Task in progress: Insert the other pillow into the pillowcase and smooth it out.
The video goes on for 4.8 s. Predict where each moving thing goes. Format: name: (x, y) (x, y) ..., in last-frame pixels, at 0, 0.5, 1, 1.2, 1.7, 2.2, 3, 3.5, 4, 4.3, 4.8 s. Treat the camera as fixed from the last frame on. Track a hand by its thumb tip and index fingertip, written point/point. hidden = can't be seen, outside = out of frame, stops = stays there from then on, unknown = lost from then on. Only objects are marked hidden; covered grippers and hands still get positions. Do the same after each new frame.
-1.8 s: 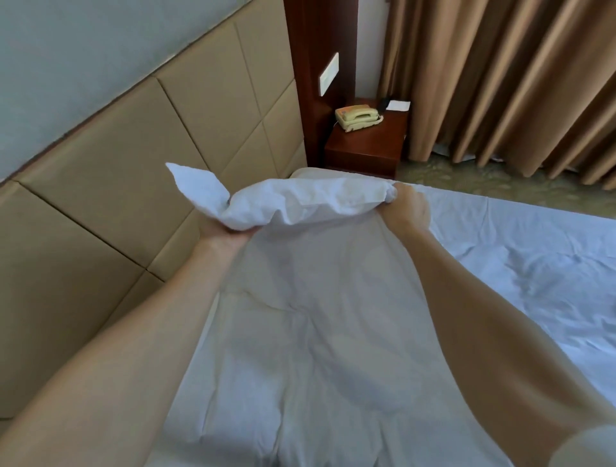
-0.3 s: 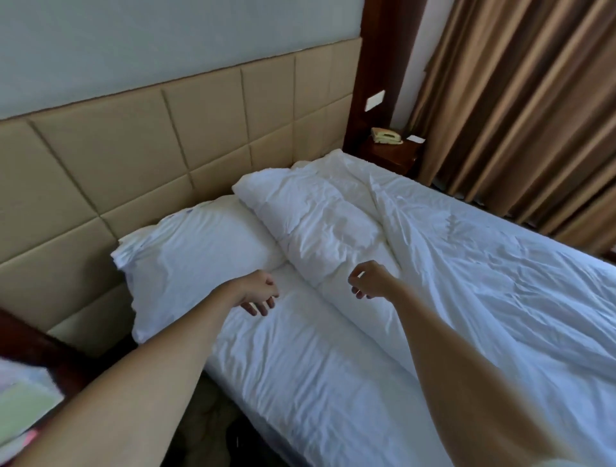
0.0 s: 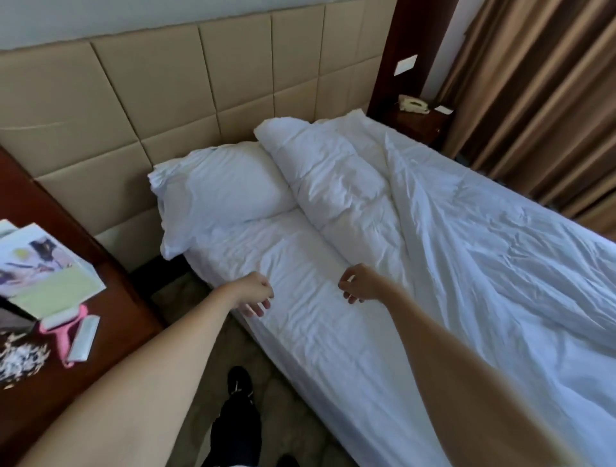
white duvet: (452, 250) (452, 250) (452, 250) (452, 250) (452, 250) outside outside outside outside outside outside
left hand: (271, 292)/(270, 298) (349, 449)/(349, 458) outside outside outside outside outside outside outside outside outside
right hand: (341, 284)/(344, 287) (464, 466)/outside outside outside outside outside outside outside outside outside outside

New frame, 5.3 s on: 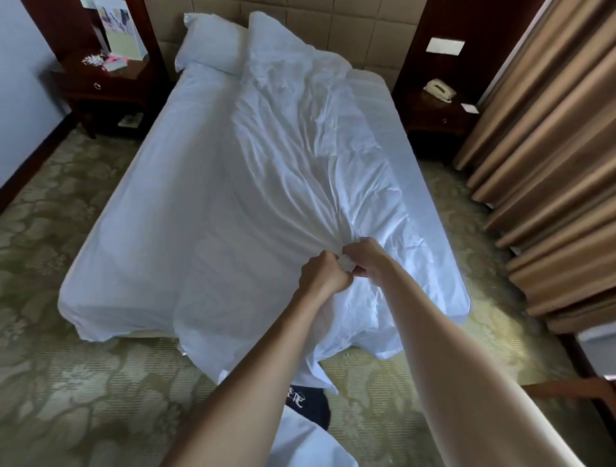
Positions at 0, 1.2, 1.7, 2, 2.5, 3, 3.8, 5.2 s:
white duvet: (313, 164) (475, 131) (549, 148) (556, 148) (560, 103) (305, 183) (305, 183) (281, 162)
left hand: (345, 272)/(340, 267) (480, 223)/(466, 223) (501, 248)/(487, 247) (511, 249)/(495, 247) (497, 190)/(486, 195) (469, 150)/(464, 153) (389, 111)/(387, 114) (337, 91)/(332, 91)
right hand: (346, 255)/(343, 250) (454, 209)/(442, 207) (480, 224)/(474, 226) (497, 214)/(493, 217) (493, 172)/(493, 177) (476, 128)/(476, 132) (391, 96)/(394, 98) (334, 67)/(331, 69)

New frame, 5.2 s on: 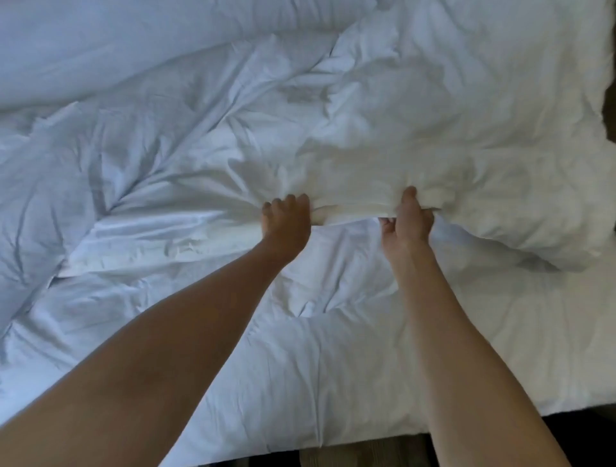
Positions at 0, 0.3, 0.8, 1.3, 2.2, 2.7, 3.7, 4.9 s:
white duvet: (241, 173) (248, 181) (256, 188) (317, 169) (369, 153) (372, 162) (174, 222) (187, 255)
left hand: (298, 215)/(300, 203) (454, 245)/(449, 236) (529, 260)/(549, 181) (604, 181)/(570, 192) (551, 240)/(537, 199) (487, 247)/(477, 215) (231, 315)/(213, 301) (251, 343)/(261, 317)
right hand: (402, 188)/(408, 183) outside (541, 222)/(547, 223) outside/(614, 148) outside/(604, 235) (589, 198)/(584, 212) (272, 276)/(243, 249) (316, 331)/(316, 327)

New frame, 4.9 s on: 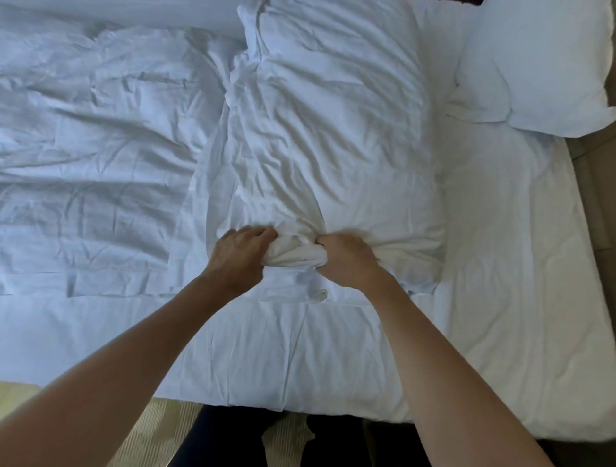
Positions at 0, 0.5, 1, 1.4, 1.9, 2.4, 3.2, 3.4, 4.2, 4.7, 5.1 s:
white duvet: (217, 164) (220, 168) (241, 162) (255, 146) (276, 111) (273, 107) (237, 154) (230, 169) (191, 160) (94, 153) (46, 142)
left hand: (254, 259)/(270, 239) (258, 290)/(248, 257) (322, 240)/(298, 195) (367, 116)/(351, 73) (330, 100)/(311, 47) (322, 114)/(308, 76) (314, 181)/(307, 154) (306, 210)/(298, 174) (245, 226)/(224, 190) (20, 235)/(2, 206) outside
right hand: (318, 266)/(320, 260) (328, 291)/(325, 283) (347, 243)/(362, 196) (379, 123)/(388, 94) (345, 116)/(365, 52) (324, 115)/(346, 78) (325, 168)/(345, 148) (326, 192)/(346, 167) (235, 196)/(253, 167) (29, 223)/(58, 192) outside

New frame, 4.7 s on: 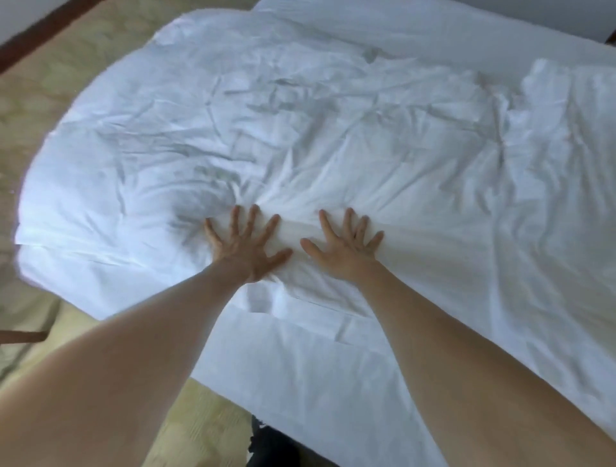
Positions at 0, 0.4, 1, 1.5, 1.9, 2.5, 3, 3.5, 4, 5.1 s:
white duvet: (366, 178) (312, 154) (301, 156) (387, 112) (488, 199) (504, 218) (513, 217) (521, 215) (501, 192) (453, 155)
left hand: (291, 249)/(275, 212) (164, 228)/(121, 226) (110, 149)/(128, 158) (321, 239)/(356, 215) (363, 270)/(370, 228) (363, 352)/(379, 290) (417, 293)/(424, 215) (419, 284)/(426, 236) (394, 219)/(384, 164) (423, 138)/(412, 105)
right hand: (303, 239)/(323, 210) (187, 234)/(214, 194) (179, 219)/(215, 187) (493, 148)/(444, 139) (440, 229)/(456, 237) (494, 328)/(504, 331) (450, 258)/(480, 233) (446, 253)/(481, 235) (406, 195)/(449, 163) (419, 120)/(439, 106)

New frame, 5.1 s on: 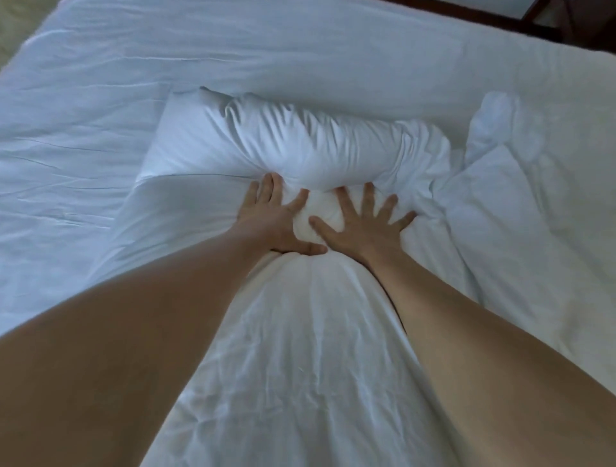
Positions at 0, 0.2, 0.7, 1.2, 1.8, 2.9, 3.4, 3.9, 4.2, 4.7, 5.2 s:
white duvet: (375, 260) (380, 261) (424, 391) outside outside outside hidden hidden outside outside outside
left hand: (324, 250)/(302, 183) (327, 247)/(305, 181) (293, 363)/(279, 303) outside outside outside unknown
right hand: (313, 218)/(343, 181) (312, 217)/(344, 180) (292, 355)/(343, 298) outside outside outside unknown

